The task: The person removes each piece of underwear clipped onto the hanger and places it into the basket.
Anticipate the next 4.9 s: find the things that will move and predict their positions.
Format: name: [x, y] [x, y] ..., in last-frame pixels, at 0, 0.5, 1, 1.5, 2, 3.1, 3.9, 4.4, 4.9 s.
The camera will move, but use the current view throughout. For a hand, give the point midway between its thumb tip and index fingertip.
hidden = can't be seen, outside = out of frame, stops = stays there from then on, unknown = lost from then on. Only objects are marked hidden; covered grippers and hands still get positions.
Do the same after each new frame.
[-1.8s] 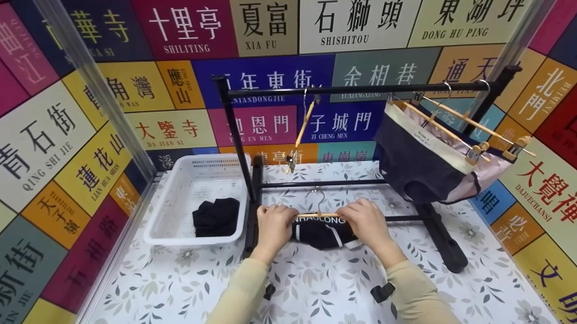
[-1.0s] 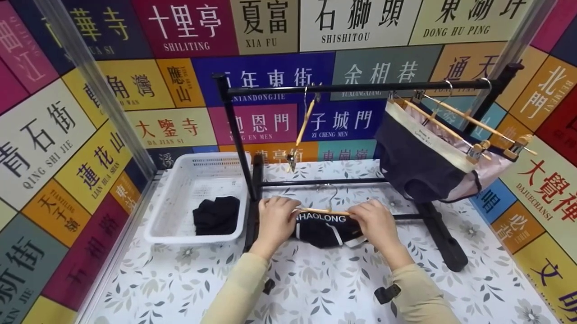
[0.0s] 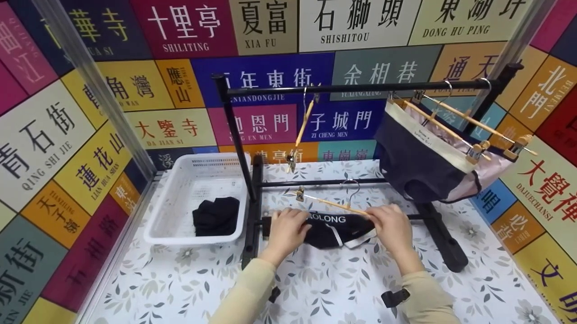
wooden clip hanger: [348, 209] [351, 211] [352, 211] [351, 213] [351, 213] [352, 212] [353, 213] [359, 211] [365, 209]
left hand: [316, 215] [323, 216] [326, 216] [327, 226] [328, 230] [326, 236] [319, 239] [317, 239] [312, 232]
right hand: [371, 208] [375, 212] [375, 213] [374, 214] [373, 214] [374, 213] [375, 213] [382, 213] [388, 211]

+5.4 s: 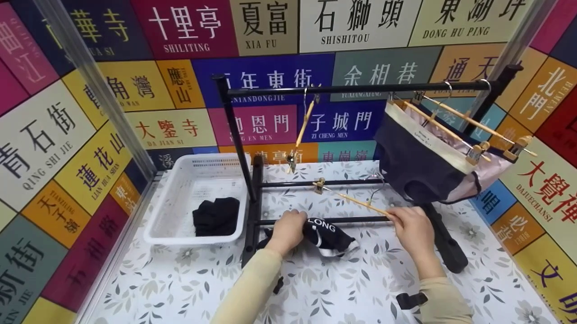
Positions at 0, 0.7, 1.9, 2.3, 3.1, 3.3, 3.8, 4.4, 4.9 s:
black underwear with white lettering: [316, 234] [300, 220] [239, 187] [225, 187] [209, 199] [210, 204] [218, 213] [225, 216] [224, 216]
wooden clip hanger: [369, 206] [375, 203] [384, 192] [386, 189] [389, 183] [389, 184] [389, 182] [388, 173] [387, 168]
left hand: [306, 221] [289, 199] [230, 168] [209, 169] [192, 184] [198, 190] [212, 202] [225, 211] [228, 210]
right hand: [393, 208] [398, 205] [409, 197] [412, 194] [414, 187] [414, 188] [414, 186] [415, 177] [414, 170]

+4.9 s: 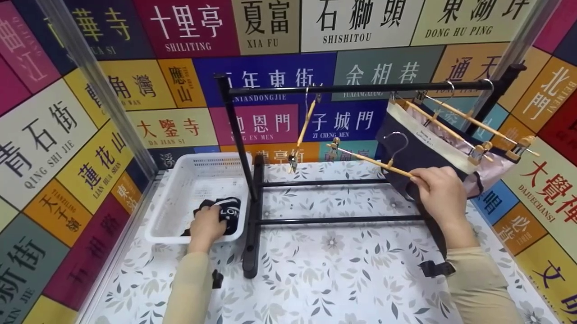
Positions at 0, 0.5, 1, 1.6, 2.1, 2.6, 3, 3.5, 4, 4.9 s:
black underwear with white lettering: [225, 215] [227, 213] [203, 215] [215, 217] stops
wooden clip hanger: [389, 167] [392, 159] [390, 148] [387, 135] [386, 125] [385, 119] [384, 117] [376, 120] [375, 121] [382, 121]
left hand: [229, 209] [238, 206] [247, 208] [263, 210] [279, 214] [295, 217] [305, 219] [314, 219] [315, 218] [319, 206]
right hand: [416, 170] [419, 163] [417, 152] [414, 139] [414, 130] [412, 123] [409, 122] [402, 123] [401, 126] [407, 130]

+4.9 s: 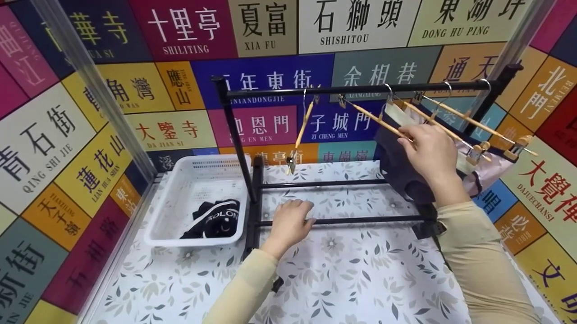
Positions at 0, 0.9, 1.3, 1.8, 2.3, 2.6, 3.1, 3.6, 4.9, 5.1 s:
navy underwear with cream waistband: [403, 165] [403, 165] [403, 165] [403, 165] [403, 165] [421, 165] [421, 167] [423, 162] [389, 199] [381, 203]
wooden clip hanger: [432, 121] [432, 121] [432, 121] [432, 121] [433, 121] [432, 121] [433, 121] [440, 114] [398, 173] [390, 179]
left hand: [318, 208] [324, 204] [331, 205] [336, 209] [338, 211] [340, 212] [344, 209] [350, 203] [329, 185] [325, 187]
right hand: [405, 130] [440, 127] [456, 125] [461, 131] [468, 136] [469, 139] [477, 137] [486, 131] [441, 183] [432, 187]

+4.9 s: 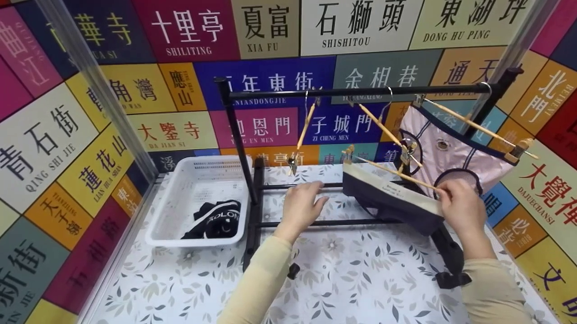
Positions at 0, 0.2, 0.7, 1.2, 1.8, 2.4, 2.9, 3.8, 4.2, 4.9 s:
navy underwear with cream waistband: [390, 200] [383, 203] [366, 210] [359, 213] [350, 214] [334, 217] [323, 224] [318, 228] stops
wooden clip hanger: [399, 175] [391, 181] [372, 191] [363, 196] [358, 199] [343, 200] [329, 207] [321, 219] stops
left hand: [330, 187] [326, 188] [319, 180] [317, 183] [310, 188] [296, 194] [284, 202] [278, 215] stops
right hand: [441, 185] [433, 189] [416, 195] [407, 196] [400, 195] [385, 197] [372, 203] [361, 214] stops

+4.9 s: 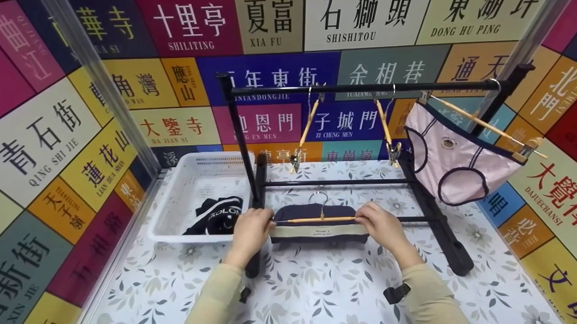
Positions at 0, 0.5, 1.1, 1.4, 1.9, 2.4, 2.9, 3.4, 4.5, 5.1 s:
navy underwear with cream waistband: [320, 227] [319, 227] [320, 227] [318, 228] [316, 241] stops
left hand: [280, 214] [280, 215] [280, 213] [277, 211] [278, 211] [277, 210] [279, 210] [287, 209] [304, 215] [303, 215]

